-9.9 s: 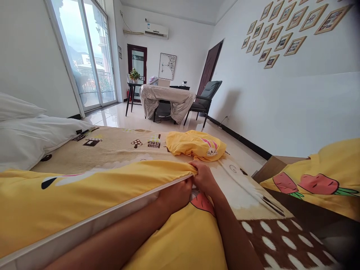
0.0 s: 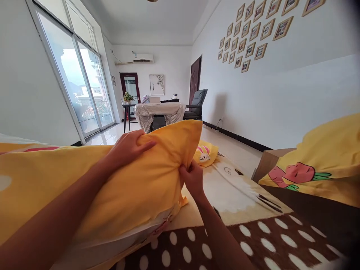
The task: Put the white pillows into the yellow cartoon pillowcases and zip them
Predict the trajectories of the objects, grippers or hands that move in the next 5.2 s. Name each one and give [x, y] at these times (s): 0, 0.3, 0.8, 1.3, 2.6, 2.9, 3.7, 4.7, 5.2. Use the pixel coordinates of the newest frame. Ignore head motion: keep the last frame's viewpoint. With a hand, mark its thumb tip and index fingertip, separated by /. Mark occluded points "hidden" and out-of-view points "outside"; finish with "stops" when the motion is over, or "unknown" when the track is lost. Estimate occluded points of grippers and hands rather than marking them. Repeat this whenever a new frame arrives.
yellow cartoon pillowcase: [101, 199] [110, 189] [105, 191] [101, 192] [100, 201] [99, 202] [77, 185] [84, 215] [70, 186]
white pillow: [110, 249] [127, 234] [131, 235] hidden [113, 247] [121, 249] [114, 240] [139, 259] [110, 259]
left hand: [155, 142]/[145, 146] [148, 142]/[142, 149] [144, 138]/[131, 147] [153, 134]/[139, 139] [160, 122]/[150, 131] [168, 162]/[152, 155] [162, 143]/[153, 149] [172, 127]/[153, 134] [173, 154]/[168, 125]
right hand: [180, 166]/[184, 169] [178, 165]/[175, 159] [192, 156]/[188, 158] [177, 166]/[174, 167] [167, 174]/[166, 177] [183, 170]/[180, 180] [160, 185]/[163, 183] [167, 186]/[166, 181] [168, 180]/[165, 177]

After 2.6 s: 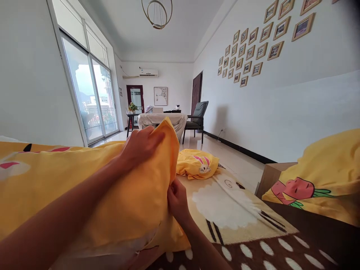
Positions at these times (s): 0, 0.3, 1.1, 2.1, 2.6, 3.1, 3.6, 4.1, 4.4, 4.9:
yellow cartoon pillowcase: [101, 206] [100, 208] [82, 190] [86, 219] [77, 190] [88, 193] [96, 189] [93, 214] [93, 216] [93, 217]
white pillow: [110, 254] [116, 257] [110, 247] [133, 267] [106, 264] [64, 235] [81, 207] [83, 198] [90, 196] [88, 199]
left hand: [159, 135]/[151, 142] [166, 171]/[151, 165] [161, 154]/[153, 159] [170, 140]/[153, 146] [169, 165]/[166, 138] [120, 242]/[123, 229] [134, 221]/[118, 242] [140, 223]/[147, 203] [152, 207]/[142, 215] [147, 218]/[140, 222]
right hand: [165, 184]/[164, 186] [180, 180]/[178, 190] [157, 194]/[160, 193] [164, 196]/[164, 191] [166, 190]/[163, 186] [161, 184]/[157, 181] [156, 194]/[156, 183] [154, 192]/[152, 184] [158, 192]/[158, 183] [158, 195]/[155, 189]

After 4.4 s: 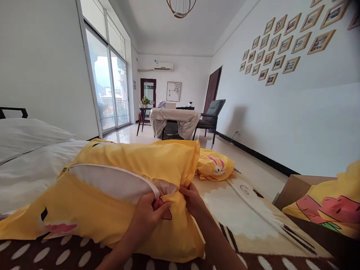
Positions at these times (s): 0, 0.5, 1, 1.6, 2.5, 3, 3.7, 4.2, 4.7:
yellow cartoon pillowcase: [115, 202] [115, 204] [116, 200] [112, 206] [114, 201] [116, 198] [119, 193] [128, 204] [127, 202]
white pillow: [112, 183] [110, 185] [115, 179] [111, 185] [116, 180] [124, 176] [126, 172] [135, 170] [133, 171]
left hand: [172, 203]/[161, 209] [168, 214]/[159, 216] [162, 210]/[154, 208] [179, 218]/[171, 209] [167, 195]/[163, 204] [165, 193]/[165, 198] [153, 195]/[150, 200] [134, 188]/[133, 188] [121, 188]/[121, 190]
right hand: [176, 188]/[175, 179] [175, 192]/[172, 185] [180, 185]/[177, 176] [171, 190]/[169, 183] [180, 187]/[183, 196] [171, 189]/[170, 189] [179, 184]/[179, 180] [174, 204]/[172, 196] [175, 200]/[170, 187]

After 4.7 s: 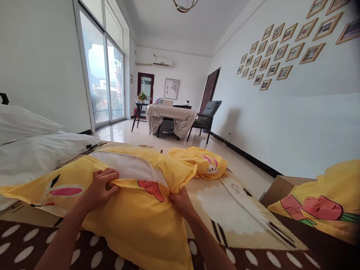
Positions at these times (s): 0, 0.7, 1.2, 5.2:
yellow cartoon pillowcase: [121, 199] [112, 192] [103, 179] [126, 191]
white pillow: [128, 167] [119, 174] [107, 213] [139, 162]
left hand: [115, 184]/[115, 186] [131, 210]/[123, 211] [160, 248]/[164, 256] [125, 172]/[119, 174]
right hand: [171, 197]/[166, 184] [177, 187]/[175, 182] [184, 184]/[185, 180] [199, 193]/[202, 196]

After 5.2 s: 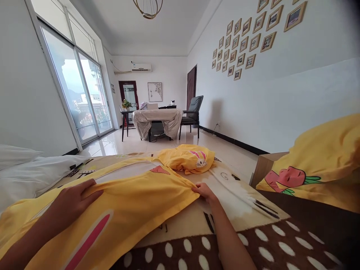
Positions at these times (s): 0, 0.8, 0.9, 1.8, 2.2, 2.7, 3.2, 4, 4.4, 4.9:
white pillow: [121, 173] [118, 172] [118, 171] [113, 175] stops
left hand: [101, 188]/[96, 191] [123, 177]/[116, 188] [122, 177]/[115, 188] [122, 182]/[115, 194] stops
right hand: [189, 190]/[193, 192] [185, 180]/[186, 187] [186, 181]/[187, 186] [187, 189]/[188, 189] [186, 185]/[187, 189] [185, 178]/[183, 182] [184, 184]/[184, 184] [185, 182]/[187, 186] [186, 182]/[186, 185] [180, 189]/[181, 190]

